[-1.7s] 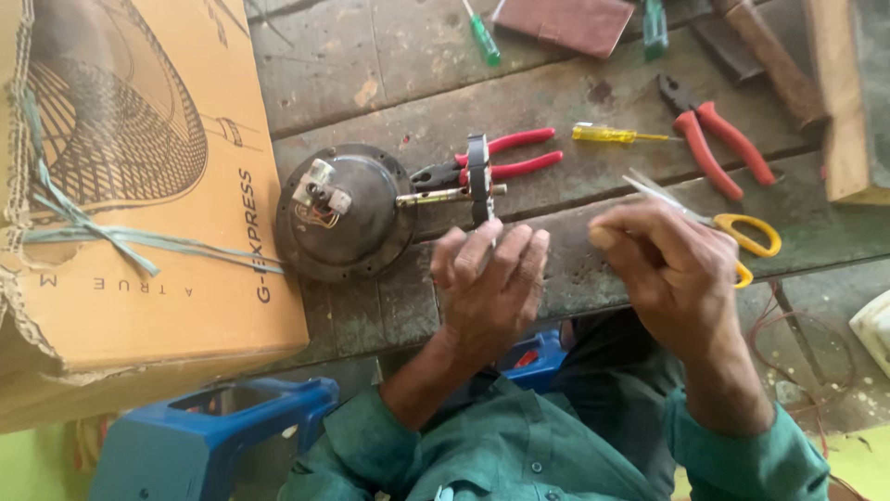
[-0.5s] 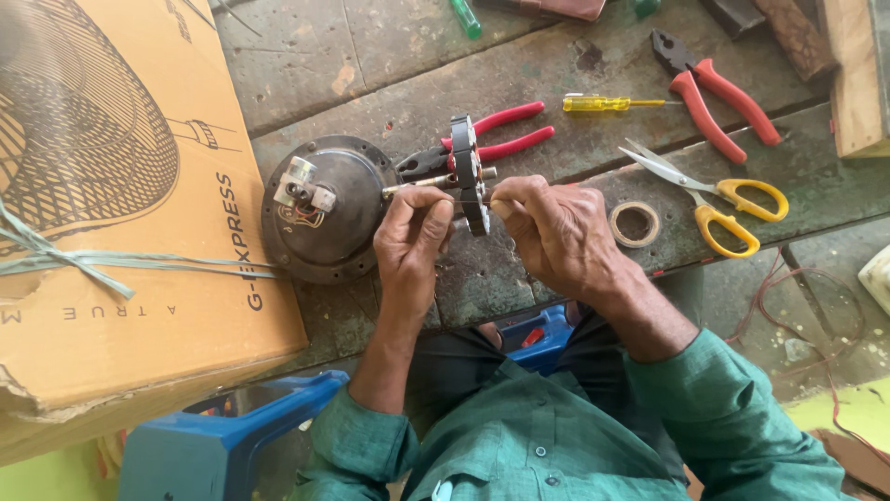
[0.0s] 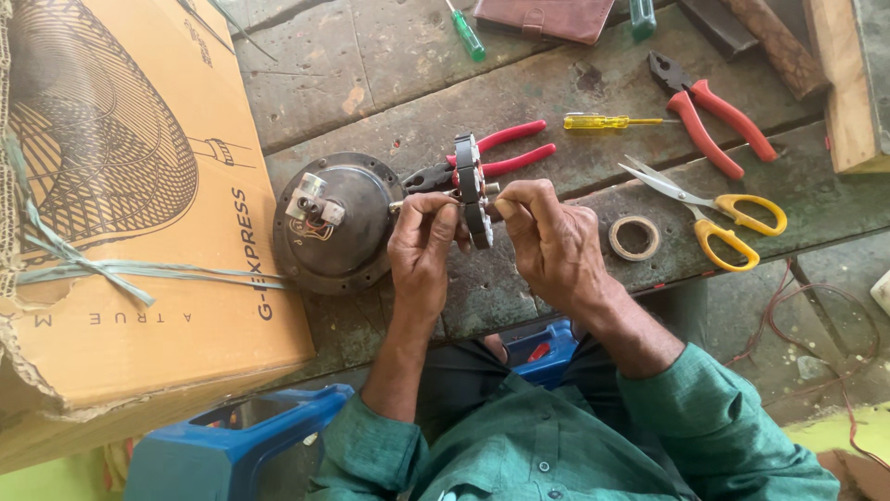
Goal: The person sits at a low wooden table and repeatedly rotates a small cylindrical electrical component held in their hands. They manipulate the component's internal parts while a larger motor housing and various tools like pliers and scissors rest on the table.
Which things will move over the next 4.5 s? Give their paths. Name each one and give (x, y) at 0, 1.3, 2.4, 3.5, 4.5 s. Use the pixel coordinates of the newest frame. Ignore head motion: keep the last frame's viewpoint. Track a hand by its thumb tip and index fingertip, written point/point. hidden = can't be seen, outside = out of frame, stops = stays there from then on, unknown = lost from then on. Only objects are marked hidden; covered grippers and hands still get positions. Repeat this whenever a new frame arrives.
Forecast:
black fan stator on metal shaft: (471, 191) (470, 189) (483, 190) (458, 177) (461, 188)
thin copper wire: (487, 203) (533, 190) (554, 193) hidden (614, 317)
left hand: (451, 212)/(455, 207) (456, 209)/(457, 203) (510, 225)/(457, 181) (508, 249)/(440, 127) (516, 282)/(524, 233)
right hand: (501, 204)/(509, 197) (568, 180)/(574, 180) (586, 188)/(594, 186) (577, 195)/(586, 190) (648, 359)/(631, 343)

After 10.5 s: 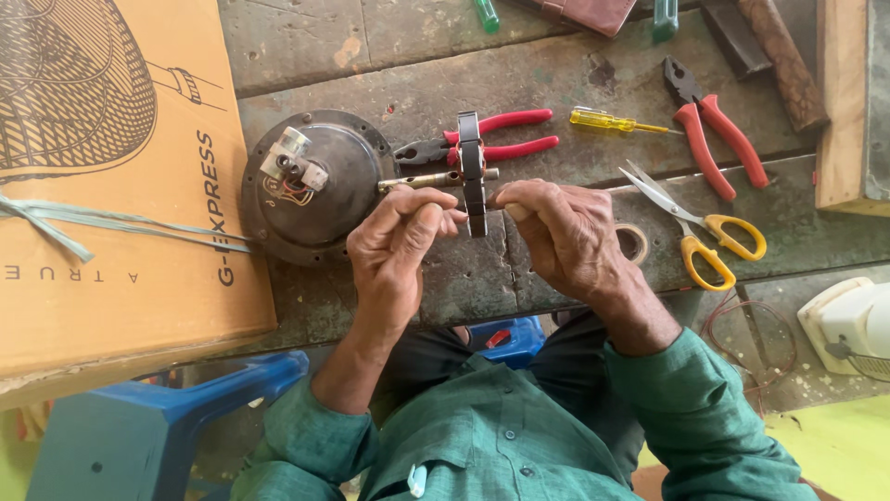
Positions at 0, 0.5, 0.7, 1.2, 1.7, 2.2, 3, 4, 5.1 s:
thin copper wire: (481, 207) (488, 201) (491, 188) (498, 186) (515, 177) (559, 181) hidden hidden (499, 195)
left hand: (432, 212)/(449, 202) (431, 195)/(444, 185) (438, 192)/(448, 182) (445, 194)/(454, 183) (448, 192)/(451, 180) (448, 183)/(445, 174) (437, 185)/(443, 167) (512, 250)/(518, 239) (453, 202)/(458, 190)
right hand: (510, 205)/(509, 196) (510, 196)/(507, 189) (515, 187)/(509, 182) (522, 183)/(512, 179) (548, 175)/(537, 173) (626, 178)/(619, 180) (663, 215)/(657, 212) (539, 202)/(531, 201) (517, 190)/(516, 186)

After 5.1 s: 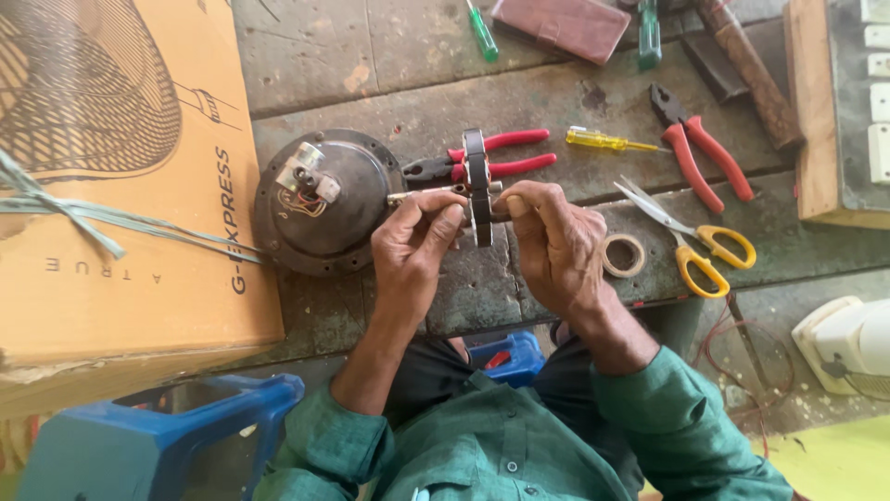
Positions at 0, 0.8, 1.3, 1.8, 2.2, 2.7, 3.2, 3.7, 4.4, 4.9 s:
black fan stator on metal shaft: (477, 186) (474, 194) (471, 193) (466, 196) (466, 191) (456, 194) (463, 198) (464, 197) (463, 203) (459, 207)
thin copper wire: (496, 203) (526, 196) (539, 200) hidden hidden hidden hidden (488, 181) (490, 200) (498, 193)
left hand: (455, 211)/(459, 200) (458, 207)/(458, 197) (458, 210)/(458, 199) (452, 206)/(450, 199) (449, 205)/(446, 198) (438, 202)/(438, 195) (448, 206)/(448, 197) (450, 215)/(453, 203) stops
right hand: (513, 197)/(512, 194) (559, 190)/(557, 193) (580, 198)/(583, 199) (568, 177)/(571, 180) (571, 171)/(574, 173) (575, 174)/(580, 176) (526, 196)/(537, 172) (490, 202)/(504, 169) (497, 211)/(497, 185) (512, 193)/(512, 187)

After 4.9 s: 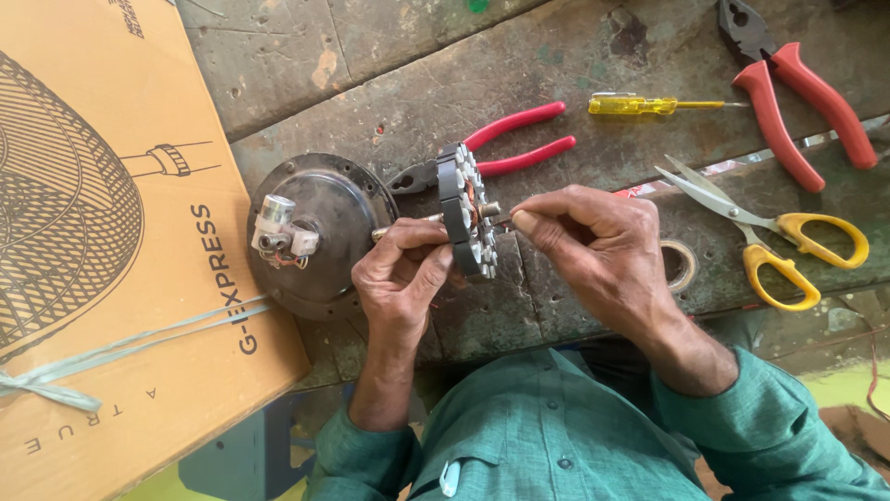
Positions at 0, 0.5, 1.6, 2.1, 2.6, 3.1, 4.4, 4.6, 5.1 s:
black fan stator on metal shaft: (466, 212) (467, 202) (473, 177) (476, 180) (476, 180) (476, 180) (479, 202) (477, 201) (470, 207)
thin copper wire: (502, 221) (511, 214) hidden hidden hidden hidden (480, 243) (482, 237) (488, 234)
left hand: (449, 250)/(445, 236) (435, 232)/(425, 201) (380, 242)/(392, 222) (466, 402)/(429, 410) (530, 376)/(529, 336) (486, 348)/(478, 335) (437, 257)/(434, 247) (438, 251)/(437, 242) (440, 247)/(436, 237)
right hand: (520, 222)/(521, 208) (540, 218)/(542, 206) (601, 264)/(594, 246) (621, 321)/(614, 300) (602, 331)/(599, 319) (505, 277)/(504, 273) (498, 248)/(499, 238) (500, 241)/(501, 231) (513, 232)/(509, 229)

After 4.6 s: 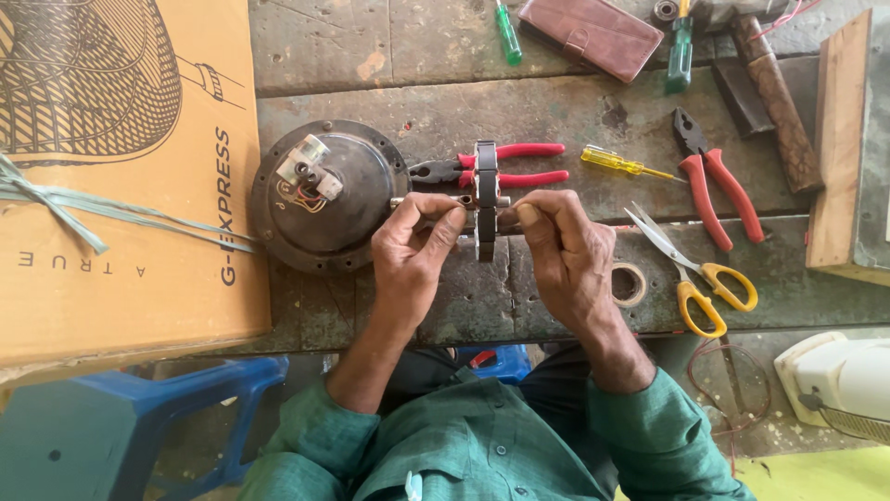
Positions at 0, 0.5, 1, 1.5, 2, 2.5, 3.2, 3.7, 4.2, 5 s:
thin copper wire: (505, 209) (508, 209) (523, 207) hidden hidden hidden (494, 229) (493, 225) (497, 218) (550, 217)
left hand: (460, 217)/(461, 211) (464, 213)/(462, 205) (464, 214)/(462, 203) (442, 206)/(439, 186) (438, 209)/(442, 191) (507, 276)/(504, 248) (455, 238)/(459, 230) (447, 227)/(449, 222) (449, 220)/(448, 216) (449, 210)/(445, 204)
right hand: (524, 208)/(525, 203) (532, 208)/(525, 209) (560, 208)/(556, 209) (603, 217)/(607, 215) (626, 226)/(629, 226) (619, 320)/(615, 308) (519, 225)/(524, 217) (518, 227)/(522, 220) (514, 224)/(520, 214) (605, 226)/(608, 222)

